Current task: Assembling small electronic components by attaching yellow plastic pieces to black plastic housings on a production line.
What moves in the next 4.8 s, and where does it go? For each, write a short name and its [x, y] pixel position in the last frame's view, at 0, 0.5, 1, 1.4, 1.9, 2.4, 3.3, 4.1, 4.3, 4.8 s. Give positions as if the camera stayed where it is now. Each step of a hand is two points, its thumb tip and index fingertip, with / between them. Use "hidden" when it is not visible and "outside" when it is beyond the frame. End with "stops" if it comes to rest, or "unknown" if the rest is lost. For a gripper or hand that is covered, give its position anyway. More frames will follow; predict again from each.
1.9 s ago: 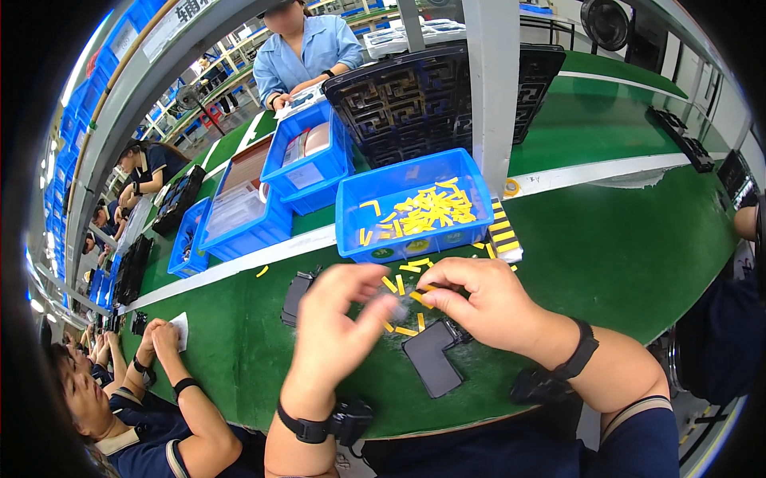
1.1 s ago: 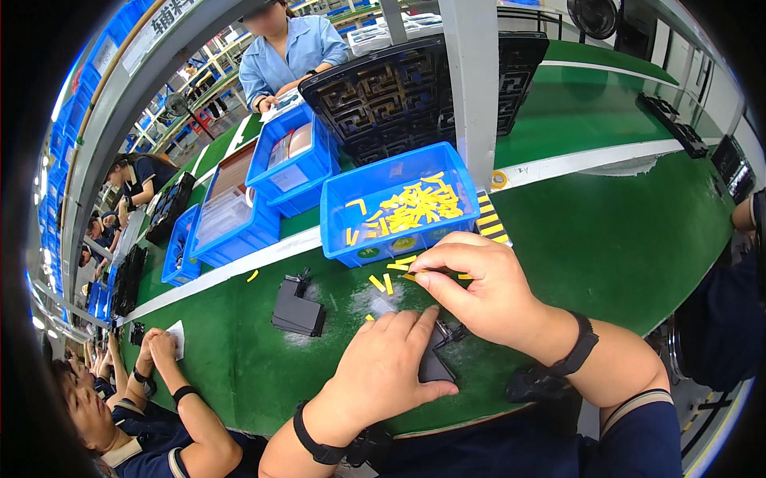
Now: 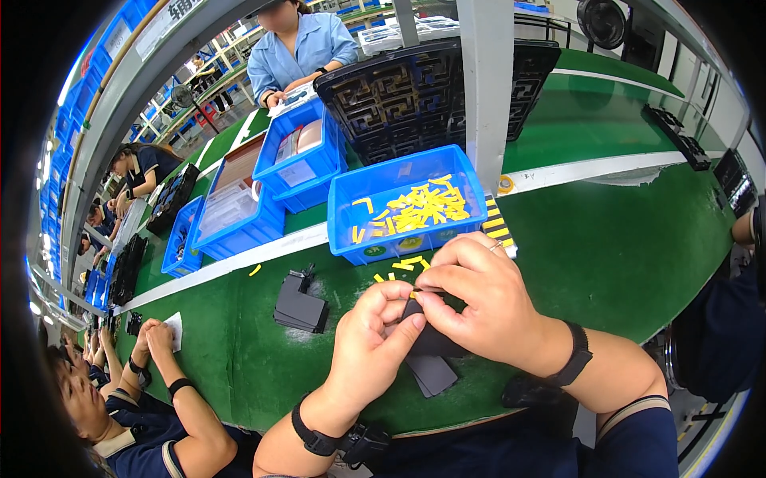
black L-shaped plastic housing: [429, 333] [424, 328] [406, 317] [414, 319] [420, 314] [423, 314] [423, 318] [292, 299] stops
short yellow and black tape strip: [416, 295] [412, 292] hidden hidden hidden hidden hidden [405, 293] [408, 296] [431, 272]
left hand: [421, 316]/[413, 290] [409, 309]/[406, 286] [402, 310]/[400, 285] [411, 312]/[399, 271] [408, 311]/[403, 279] [406, 306]/[402, 278] [404, 307]/[403, 279] [401, 301]/[397, 284] [399, 299]/[397, 282] [396, 310]/[387, 288]
right hand: [429, 296]/[432, 286] [439, 295]/[438, 289] [428, 316]/[425, 307] [426, 309]/[432, 302] [432, 286]/[438, 278] [460, 226]/[447, 205] [437, 270]/[436, 269] [420, 299]/[414, 288] [419, 295]/[415, 287] [436, 265]/[430, 258]

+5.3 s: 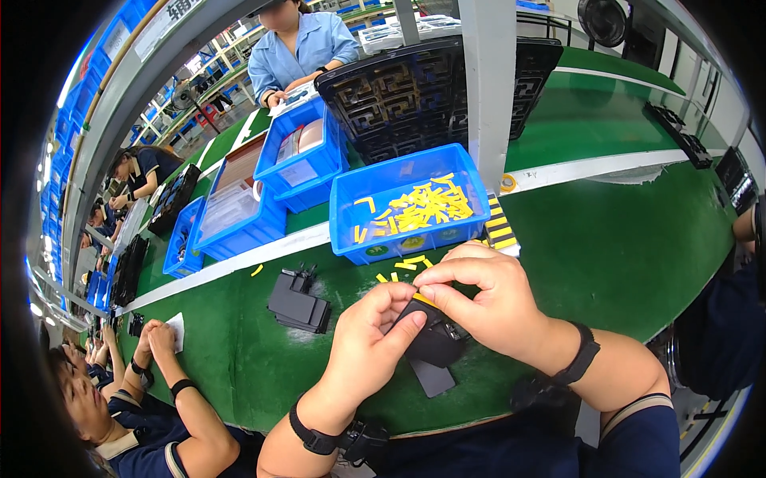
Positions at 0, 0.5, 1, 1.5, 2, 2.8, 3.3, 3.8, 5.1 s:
black L-shaped plastic housing: [431, 333] [433, 334] [424, 324] [418, 322] [421, 322] [417, 313] [418, 312] [424, 323] [290, 297]
short yellow and black tape strip: [425, 299] [425, 298] [412, 289] [410, 287] [408, 292] [414, 290] [411, 287] hidden hidden
left hand: [423, 320]/[419, 298] [425, 314]/[419, 294] [410, 309]/[404, 285] [408, 306]/[405, 282] [414, 312]/[402, 269] [415, 310]/[406, 281] [416, 307]/[404, 277] [407, 306]/[406, 280] [267, 271]/[265, 257]
right hand: [431, 287]/[427, 280] [431, 290]/[428, 280] [434, 292]/[437, 283] [434, 300]/[436, 299] [431, 298]/[437, 290] [434, 289]/[440, 286] [433, 286]/[437, 278] [442, 263]/[431, 245] [444, 272]/[421, 226]

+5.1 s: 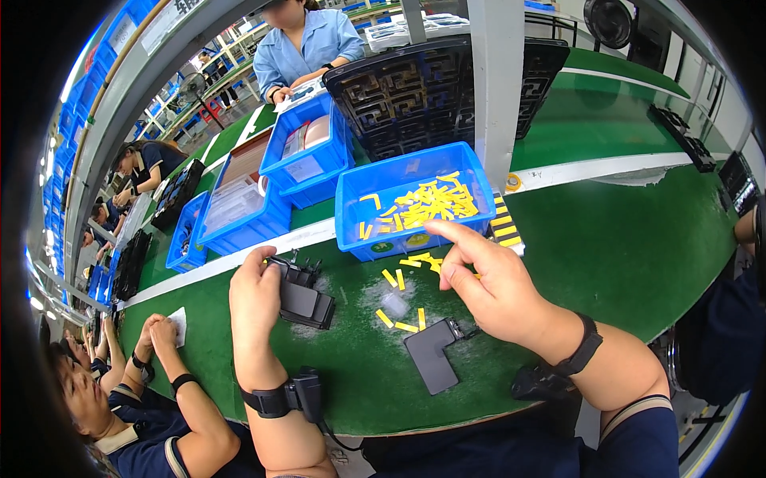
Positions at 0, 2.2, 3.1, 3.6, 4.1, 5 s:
black L-shaped plastic housing: hidden hidden [413, 346] [439, 348] stops
yellow and black striped tape sheet: [505, 223] [505, 223] [505, 223] [505, 224] [500, 199] [467, 234]
left hand: [274, 266]/[271, 251] [280, 283]/[261, 267] [411, 311]/[420, 296] [458, 370]/[436, 299] [457, 370]/[439, 288] [396, 306]/[388, 285]
right hand: [452, 269]/[430, 223] [716, 205]/[715, 209] [470, 271]/[479, 305] [503, 226]/[522, 219] [495, 198]/[502, 202] [443, 257]/[435, 244]

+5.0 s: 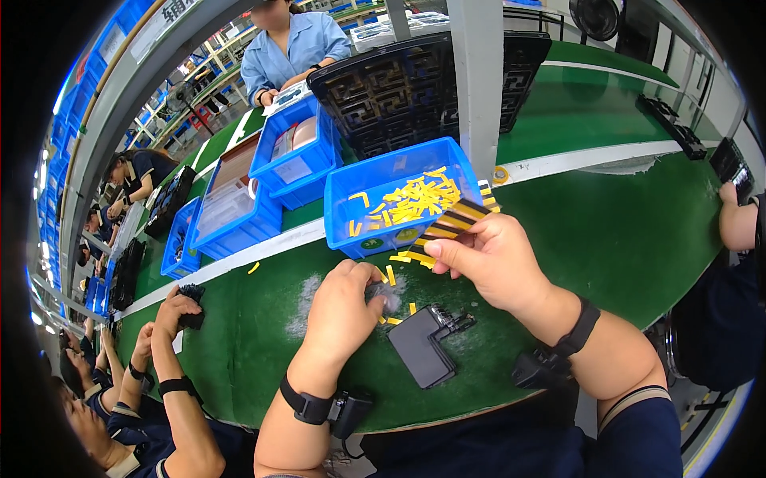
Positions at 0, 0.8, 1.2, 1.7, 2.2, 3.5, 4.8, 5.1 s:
black L-shaped plastic housing: [421, 343] [429, 321] [428, 321] [422, 314] [409, 300] [408, 296] [416, 303] [417, 304]
yellow and black striped tape sheet: [451, 227] [438, 277] [434, 287] [428, 284] [418, 329] [442, 226] [436, 211] [435, 215]
left hand: [386, 303]/[377, 282] [408, 303]/[403, 279] [407, 301]/[404, 278] [405, 303]/[394, 273] [400, 299]/[391, 269] [391, 292]/[385, 264] [397, 294]/[392, 269] [397, 295]/[394, 270]
right hand: [428, 251]/[420, 239] [425, 278]/[418, 265] [425, 287]/[421, 272] [425, 285]/[426, 268] [426, 300]/[425, 296] [441, 247]/[442, 240] [427, 258]/[420, 250] [427, 261]/[423, 257]

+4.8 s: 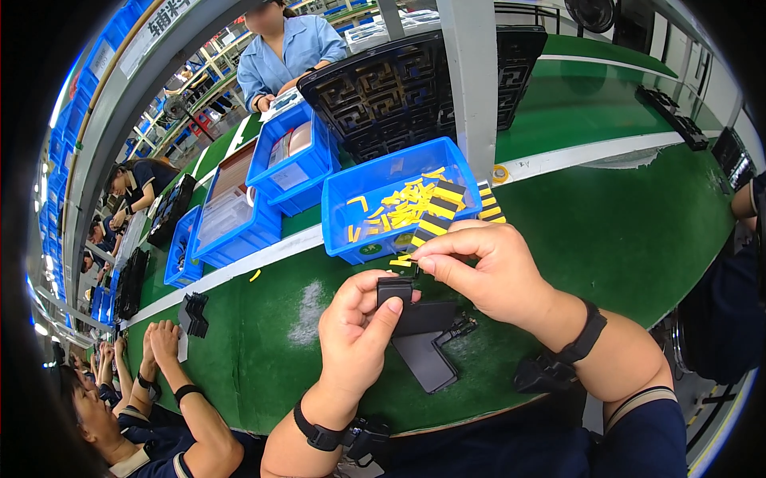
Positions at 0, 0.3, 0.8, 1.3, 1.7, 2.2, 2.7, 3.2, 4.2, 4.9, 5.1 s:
black L-shaped plastic housing: [414, 312] [415, 314] [308, 306] stops
black L-shaped plastic housing: [425, 355] [425, 355] [425, 355] [425, 355] [425, 355] [425, 355] [425, 355] [425, 355] [428, 328] stops
yellow and black striped tape sheet: [436, 215] [434, 218] [457, 261] [432, 274] [413, 284] [387, 258] [424, 271] [445, 245] [439, 278] [443, 287] [438, 290]
left hand: [397, 301]/[393, 275] [398, 301]/[395, 275] [310, 276]/[298, 254] [371, 291]/[369, 272] [389, 294]/[393, 279] [376, 282]/[372, 263] [396, 295]/[387, 273] [383, 301]/[378, 283] [414, 308]/[410, 288] stops
right hand: [427, 263]/[420, 255] [427, 267]/[423, 262] [432, 268]/[418, 264] [468, 283]/[461, 274] [441, 283]/[436, 278] [434, 256]/[417, 234] [409, 293]/[403, 280] [424, 268]/[415, 247] [422, 288]/[421, 277] [427, 288]/[423, 277] [429, 289]/[428, 282]

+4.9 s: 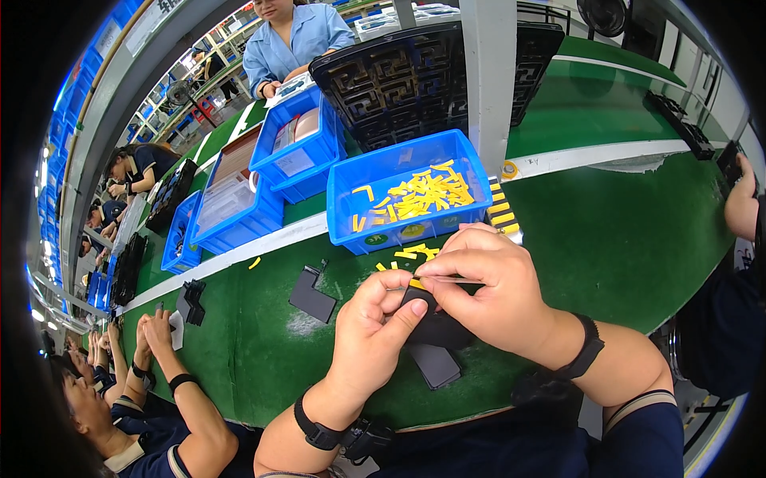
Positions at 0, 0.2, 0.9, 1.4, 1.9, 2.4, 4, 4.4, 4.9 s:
black L-shaped plastic housing: [434, 324] [433, 324] [429, 318] [421, 320] [424, 305] [422, 307] [424, 308] [311, 296] [307, 293]
yellow and black striped tape sheet: [450, 281] [445, 283] [454, 262] [431, 302] [443, 265] [445, 274] [441, 226] [440, 234] [420, 267]
left hand: [420, 303]/[413, 279] [422, 305]/[412, 278] [411, 302]/[410, 273] [418, 304]/[400, 263] [407, 297]/[404, 261] [414, 302]/[399, 266] [405, 297]/[399, 271] [293, 274]/[294, 255] [398, 292]/[390, 261]
right hand: [434, 282]/[431, 270] [436, 282]/[436, 275] [449, 272]/[449, 261] [430, 296]/[431, 292] [442, 268]/[443, 264] [433, 279]/[437, 265] [440, 258]/[429, 251] [445, 253]/[435, 194] [427, 277]/[418, 203]

